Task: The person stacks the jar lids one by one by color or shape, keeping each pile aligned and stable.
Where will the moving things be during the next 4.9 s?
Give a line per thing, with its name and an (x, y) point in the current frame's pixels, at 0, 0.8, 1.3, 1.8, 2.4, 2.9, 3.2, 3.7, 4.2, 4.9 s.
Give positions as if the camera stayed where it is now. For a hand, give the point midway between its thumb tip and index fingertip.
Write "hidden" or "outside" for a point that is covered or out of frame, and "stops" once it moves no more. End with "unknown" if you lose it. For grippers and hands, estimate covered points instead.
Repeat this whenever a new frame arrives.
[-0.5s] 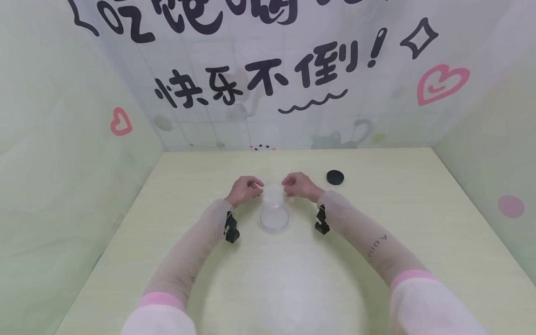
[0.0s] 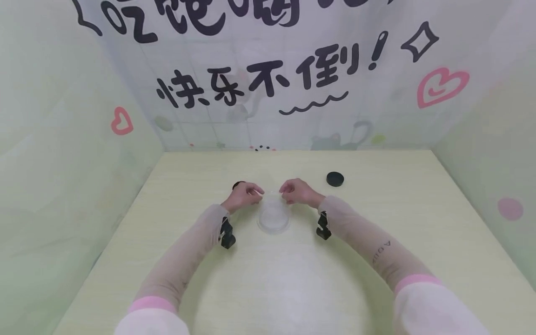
smaller clear round lid: (272, 203) (273, 213) (273, 214) (273, 214) (274, 215) (274, 215) (274, 215) (274, 215) hidden hidden
left hand: (263, 197) (264, 207) (264, 210) (264, 210) (262, 203) (266, 198) (279, 199) (303, 201) (319, 205) (326, 210)
right hand: (283, 196) (284, 206) (284, 208) (283, 207) (283, 205) (289, 197) (300, 196) (318, 196) (331, 200) (339, 209)

